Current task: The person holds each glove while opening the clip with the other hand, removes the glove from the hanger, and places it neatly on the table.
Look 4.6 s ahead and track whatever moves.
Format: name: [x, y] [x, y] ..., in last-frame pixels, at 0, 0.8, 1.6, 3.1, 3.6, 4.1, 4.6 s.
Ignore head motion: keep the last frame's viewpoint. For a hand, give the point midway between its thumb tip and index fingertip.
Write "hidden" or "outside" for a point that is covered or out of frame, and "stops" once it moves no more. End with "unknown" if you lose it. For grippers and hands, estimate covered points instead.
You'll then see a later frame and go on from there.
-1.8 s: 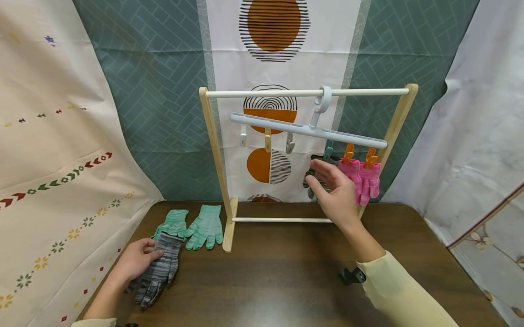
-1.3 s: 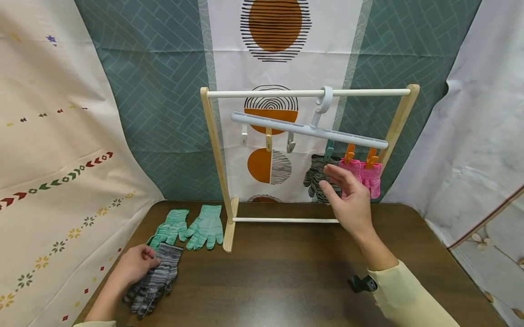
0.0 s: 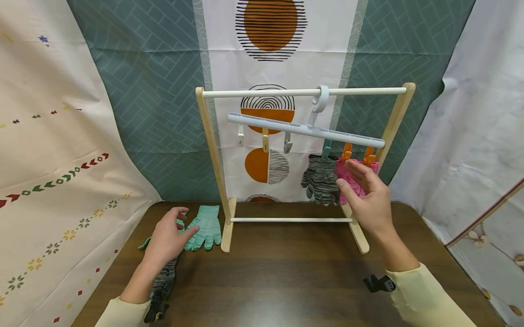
gray knit glove: [321, 180] [321, 180] [321, 180] [319, 197] [319, 200] [321, 194] [324, 193]
pale blue clip hanger: [307, 130] [307, 130] [307, 130] [302, 134] [304, 134] [317, 135] [321, 135]
left hand: [190, 219] [253, 191] [302, 169] [319, 180] [321, 183] [322, 178] [323, 178]
right hand: [342, 172] [342, 167] [332, 161] [324, 151] [324, 149] [331, 147] [334, 146]

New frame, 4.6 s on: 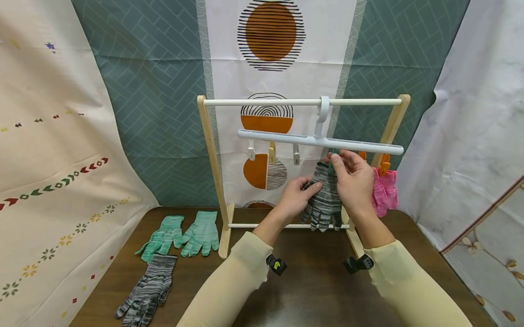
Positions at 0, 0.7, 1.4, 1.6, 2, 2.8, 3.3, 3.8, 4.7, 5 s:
gray knit glove: [323, 197] [315, 204] [297, 211] [292, 213] [283, 214] [262, 223] [250, 226] [242, 230] [218, 247] [210, 256]
left hand: [321, 184] [312, 191] [294, 199] [289, 200] [280, 203] [260, 210] [247, 214] [237, 217] [212, 232] [205, 239]

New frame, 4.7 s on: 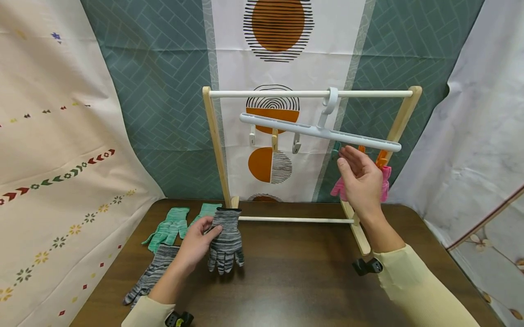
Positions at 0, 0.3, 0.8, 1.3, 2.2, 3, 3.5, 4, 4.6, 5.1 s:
gray knit glove: [225, 241] [218, 249] [209, 260] [206, 271] [199, 272] stops
pink knit glove: hidden hidden hidden hidden [349, 185] [349, 185] [349, 185] [349, 185] [351, 187] [346, 198]
left hand: [217, 224] [210, 231] [202, 242] [199, 251] [197, 244] [237, 218] [279, 199] [319, 182] [343, 173] [348, 179]
right hand: [340, 153] [341, 155] [341, 161] [340, 169] [355, 180] [369, 183] [370, 183] [368, 183] [363, 179] [358, 174]

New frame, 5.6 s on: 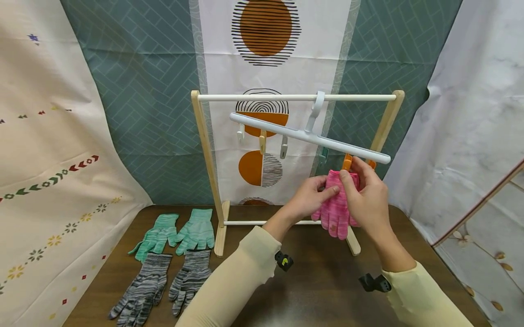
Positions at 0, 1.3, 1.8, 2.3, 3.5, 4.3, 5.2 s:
pink knit glove: [336, 205] [332, 207] [329, 211] [316, 219] [281, 231] [262, 242] [245, 257]
left hand: [338, 185] [335, 191] [329, 196] [315, 204] [280, 214] [260, 225] [243, 238]

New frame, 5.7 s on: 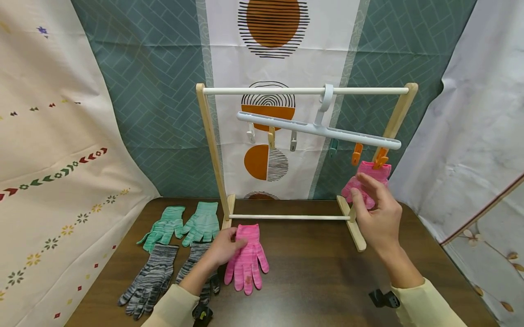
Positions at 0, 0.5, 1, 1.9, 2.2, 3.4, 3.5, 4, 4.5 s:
left hand: [245, 239] [243, 242] [241, 245] [239, 236] [247, 227] [295, 205] [298, 204] [316, 199] [334, 194]
right hand: [354, 183] [354, 194] [359, 198] [375, 194] [384, 188] [381, 161] [379, 160] [377, 161] [373, 168]

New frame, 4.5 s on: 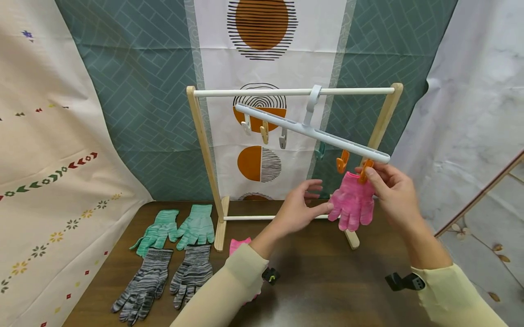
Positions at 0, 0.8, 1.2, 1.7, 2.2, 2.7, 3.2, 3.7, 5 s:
pink knit glove: [353, 201] [348, 210] [349, 209] [347, 212] [338, 212] [323, 215] [311, 221] [297, 232] [286, 255]
left hand: [325, 193] [347, 194] [343, 195] [341, 199] [336, 201] [323, 205] [311, 209] [296, 218] [278, 243]

